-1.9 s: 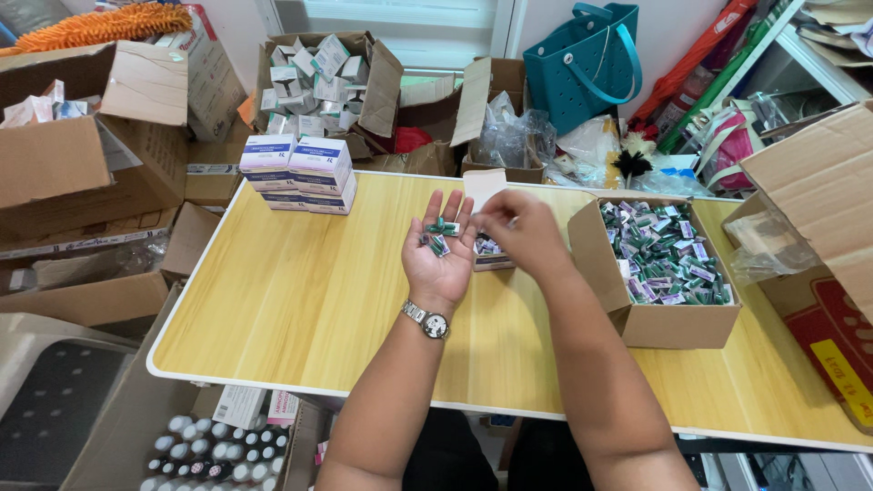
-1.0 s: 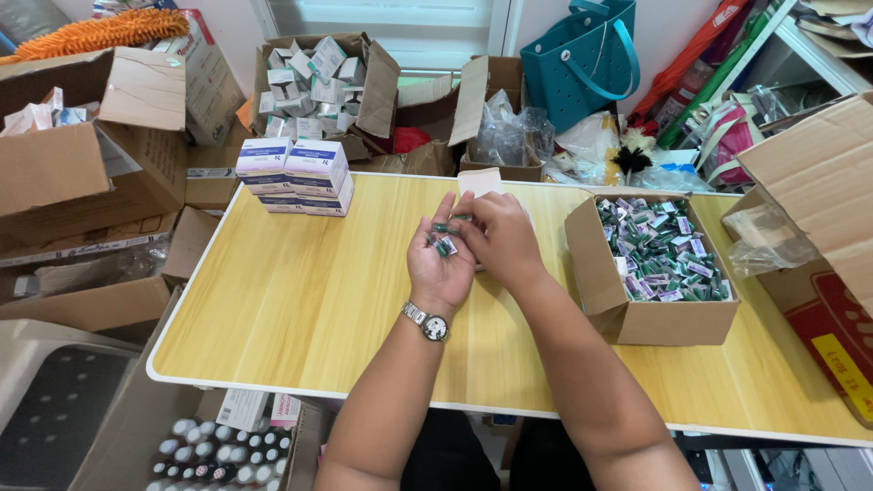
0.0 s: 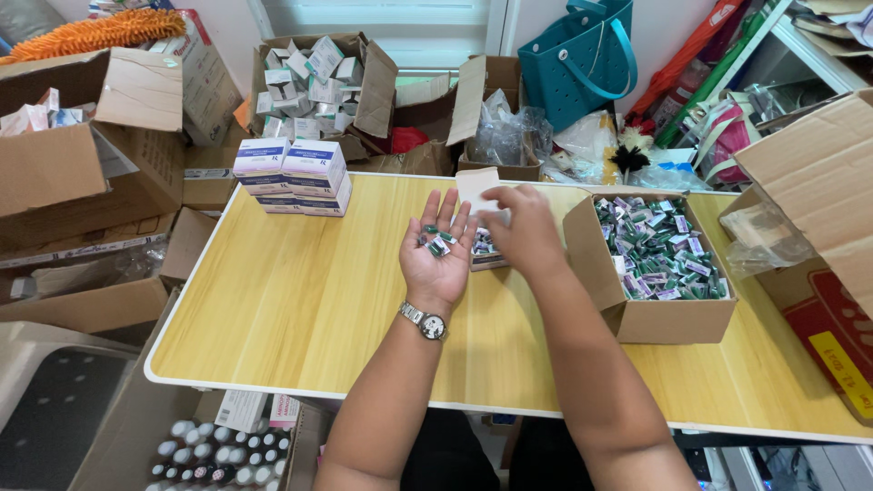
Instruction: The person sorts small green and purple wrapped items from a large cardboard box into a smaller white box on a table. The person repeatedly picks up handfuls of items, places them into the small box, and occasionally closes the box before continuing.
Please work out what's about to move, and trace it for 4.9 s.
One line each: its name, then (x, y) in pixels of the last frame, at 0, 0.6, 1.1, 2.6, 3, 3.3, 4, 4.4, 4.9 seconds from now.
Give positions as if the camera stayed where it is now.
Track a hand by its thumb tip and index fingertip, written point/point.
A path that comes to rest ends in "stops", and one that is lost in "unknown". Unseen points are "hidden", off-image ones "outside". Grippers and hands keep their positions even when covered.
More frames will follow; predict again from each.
left hand: (413, 216)/(437, 191) (427, 216)/(448, 192) (419, 216)/(443, 192) (409, 220)/(432, 192) (398, 213)/(420, 237) (422, 203)/(431, 221) (696, 287)/(682, 234) (669, 290)/(668, 245) (674, 227)/(685, 212)
right hand: (483, 212)/(485, 196) (470, 218)/(465, 196) (497, 218)/(501, 213) (445, 247)/(446, 238) (494, 212)/(504, 189) (509, 317)/(517, 306) (719, 288)/(716, 252) (689, 284)/(681, 254) (699, 230)/(705, 220)

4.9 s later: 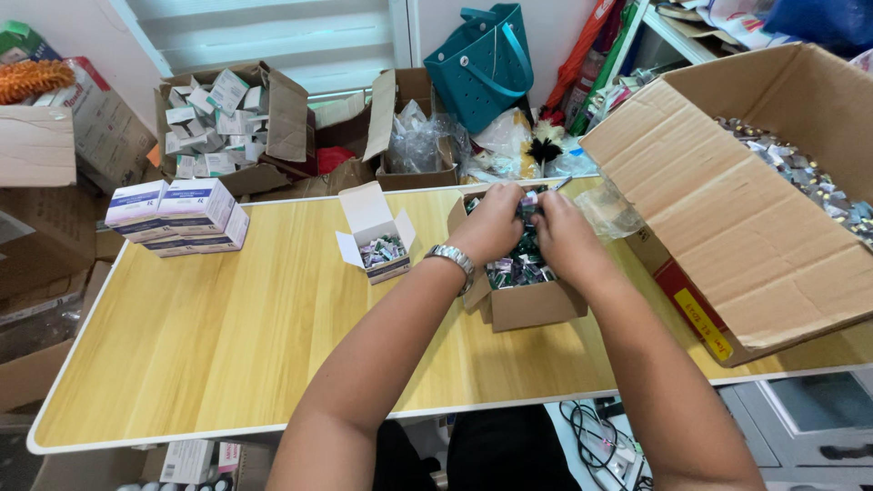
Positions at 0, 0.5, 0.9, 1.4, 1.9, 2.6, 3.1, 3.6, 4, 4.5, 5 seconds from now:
handful of green and purple packets: hidden (502, 217) (438, 194) (258, 239) (276, 246) stops
small handful of green and purple packets: hidden (549, 217) (540, 205) (424, 224) (368, 219) (357, 202) (372, 203) (368, 213) (367, 215) (360, 217) hidden
left hand: (519, 215)/(524, 201) (510, 180)/(509, 193) (429, 159)/(436, 174) (234, 209)/(244, 221) (260, 218)/(267, 230) stops
right hand: (535, 216)/(539, 206) (548, 199)/(542, 198) (545, 191)/(539, 180) (422, 210)/(418, 200) (367, 211)/(364, 221) (357, 180)/(356, 194) (376, 168)/(366, 179) (354, 223)/(360, 219) (355, 198)/(349, 192) (359, 225)/(347, 200) (356, 211)/(346, 200)

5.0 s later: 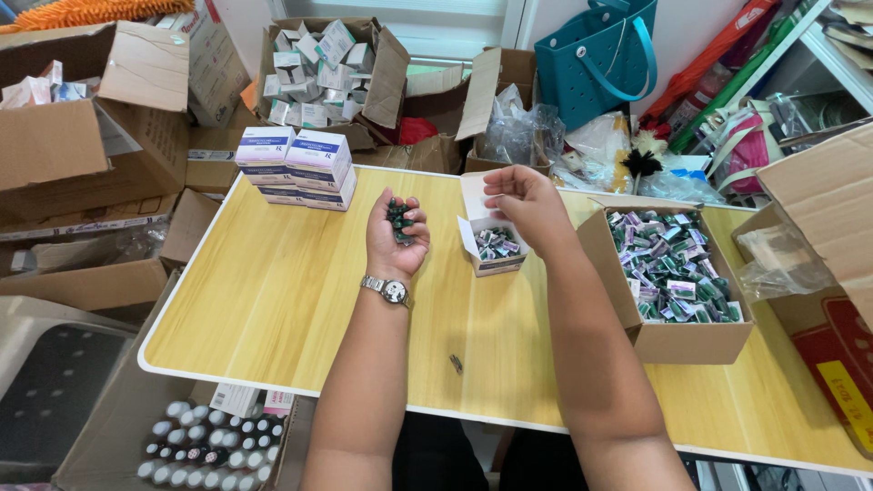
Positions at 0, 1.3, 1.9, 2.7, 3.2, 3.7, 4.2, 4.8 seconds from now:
handful of green and purple packets: (400, 221) (412, 222) (436, 228) (437, 229) (437, 229) (441, 225) stops
left hand: (388, 189)/(394, 205) (401, 191)/(407, 206) (429, 198)/(433, 212) (430, 196)/(435, 211) (429, 200)/(436, 213) (430, 201)/(439, 210) (425, 198)/(451, 188) (424, 198)/(452, 182)
right hand: (497, 199)/(489, 184) (497, 245)/(496, 233) (471, 208)/(471, 205) (476, 228)/(489, 203) (471, 224)/(477, 209) (447, 255)/(445, 242) (488, 252)/(489, 236) (487, 229)/(483, 222)

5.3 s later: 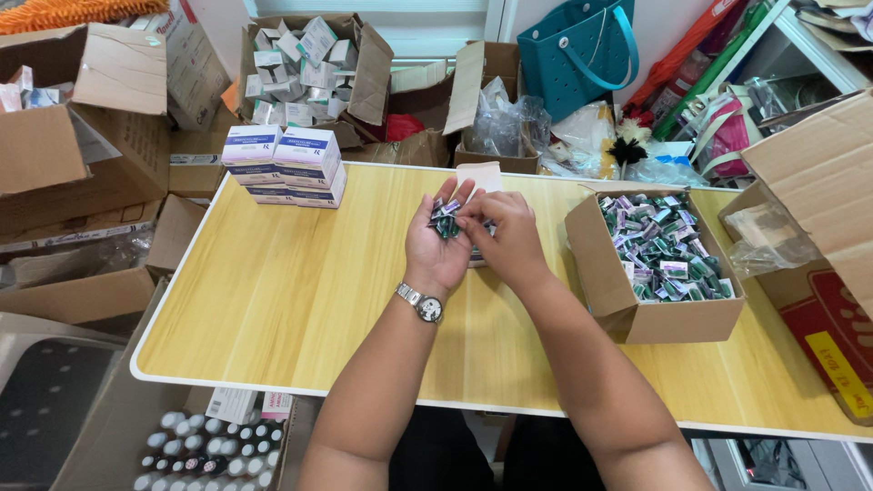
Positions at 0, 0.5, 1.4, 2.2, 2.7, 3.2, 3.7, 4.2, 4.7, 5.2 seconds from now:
handful of green and purple packets: (443, 220) (442, 221) (441, 221) (445, 221) (444, 220) (448, 227) (444, 222) (458, 230) (445, 225) (447, 231)
left hand: (425, 194)/(455, 179) (422, 195)/(449, 179) (421, 195)/(447, 179) (424, 196)/(453, 179) (428, 196)/(457, 181) (439, 198)/(472, 185) (431, 195)/(460, 178) (447, 194)/(484, 184) (432, 193)/(463, 179) (429, 197)/(462, 182)
right hand: (459, 226)/(461, 212) (498, 196)/(500, 193) (493, 212)/(501, 185) (475, 228)/(474, 212) (501, 203)/(504, 200) (486, 212)/(491, 200) (499, 213)/(515, 201) (477, 210)/(476, 201) (488, 210)/(486, 187) (501, 208)/(503, 186)

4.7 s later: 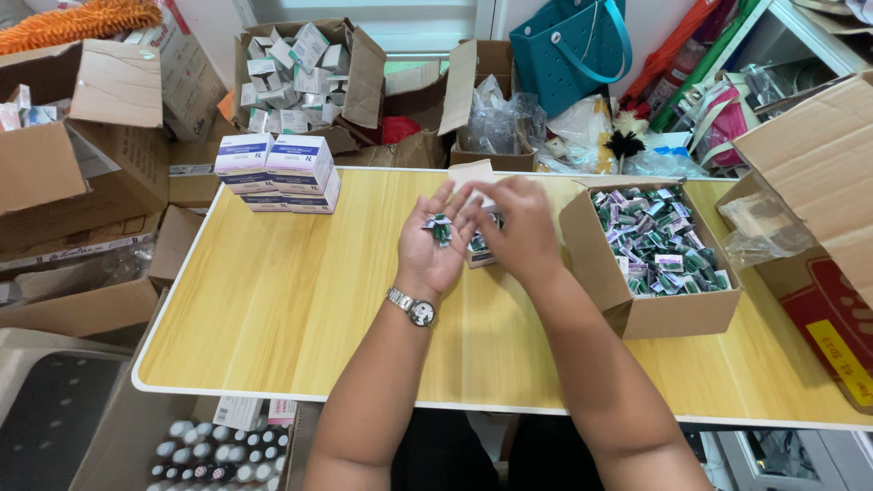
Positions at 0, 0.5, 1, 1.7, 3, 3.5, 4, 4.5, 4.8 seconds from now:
handful of green and purple packets: (438, 228) (441, 233) (452, 238) hidden hidden hidden hidden hidden hidden
handful of green and purple packets: hidden hidden hidden hidden hidden (663, 202) (566, 227) (473, 235) (410, 219)
left hand: (424, 196)/(455, 181) (421, 200)/(454, 184) (423, 197)/(467, 184) (445, 176)/(460, 201) (481, 276)/(490, 250) (555, 261)/(557, 248) (519, 212)/(559, 206) (443, 208)/(458, 202) (385, 201)/(387, 193)
right hand: (480, 212)/(476, 189) (493, 210)/(494, 187) (472, 210)/(474, 202) (505, 191)/(511, 189) (635, 255)/(632, 240) (662, 190)/(665, 196) (584, 186)/(570, 201) (509, 195)/(501, 209) (517, 172)/(509, 183)

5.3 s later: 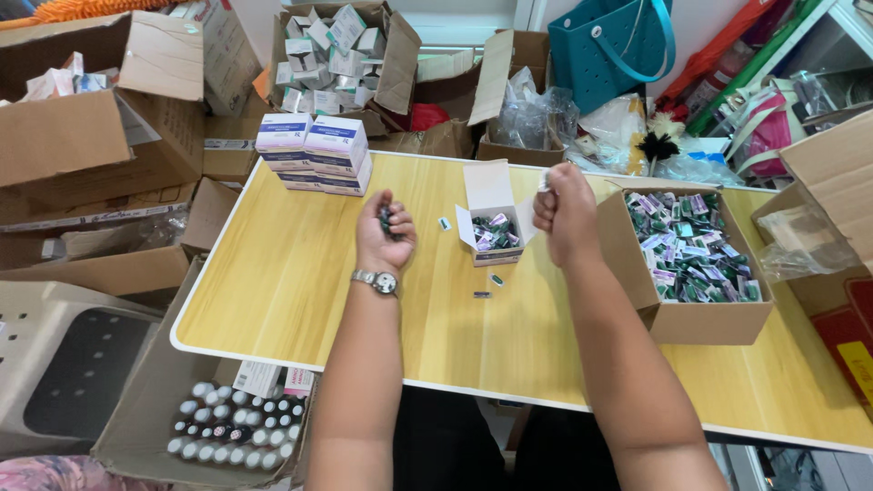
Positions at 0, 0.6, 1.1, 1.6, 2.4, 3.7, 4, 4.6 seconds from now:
handful of green and purple packets: (387, 222) hidden hidden (434, 233) (435, 227) (439, 222) (446, 223) (447, 223)
single green and purple packet: (482, 295) (482, 295) (495, 261) (510, 226) hidden hidden hidden hidden
single green and purple packet: (443, 224) (446, 223) (467, 201) hidden hidden hidden hidden hidden
left hand: (381, 191)/(384, 195) (454, 230)/(443, 220) (476, 212)/(466, 195) (427, 187)/(442, 202) (424, 189)/(435, 206) (420, 202)/(433, 198) (423, 199)/(444, 191) (424, 199)/(446, 191)
right hand: (551, 169)/(552, 180) (499, 227)/(510, 204) (485, 306)/(491, 302) (506, 236)/(510, 224) (455, 241)/(452, 221) (502, 208)/(508, 194) (474, 231)/(466, 211) (469, 244)/(467, 221)

